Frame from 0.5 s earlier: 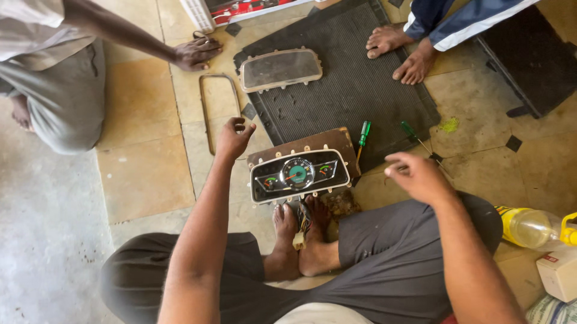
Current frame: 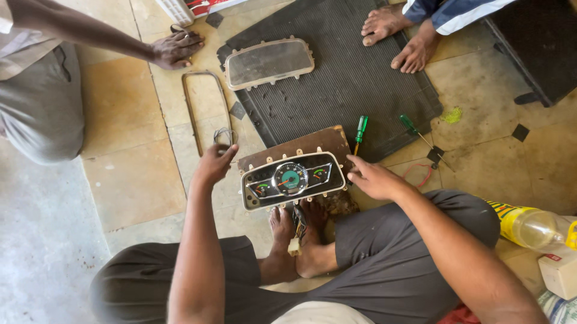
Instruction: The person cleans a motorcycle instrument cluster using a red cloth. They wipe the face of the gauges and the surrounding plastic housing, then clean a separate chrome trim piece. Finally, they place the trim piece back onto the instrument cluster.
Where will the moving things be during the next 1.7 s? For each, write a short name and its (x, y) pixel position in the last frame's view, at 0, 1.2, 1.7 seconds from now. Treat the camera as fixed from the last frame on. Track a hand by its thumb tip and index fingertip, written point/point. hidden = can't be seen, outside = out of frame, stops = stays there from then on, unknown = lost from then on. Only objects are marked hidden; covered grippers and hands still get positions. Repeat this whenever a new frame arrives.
black instrument cluster with three gauges: (292, 179) (313, 217) (310, 305)
left hand: (236, 147)/(227, 150) (212, 230)/(241, 204) (193, 315)/(208, 268)
right hand: (350, 175)/(349, 153) (397, 201)/(380, 187) (440, 305)/(404, 262)

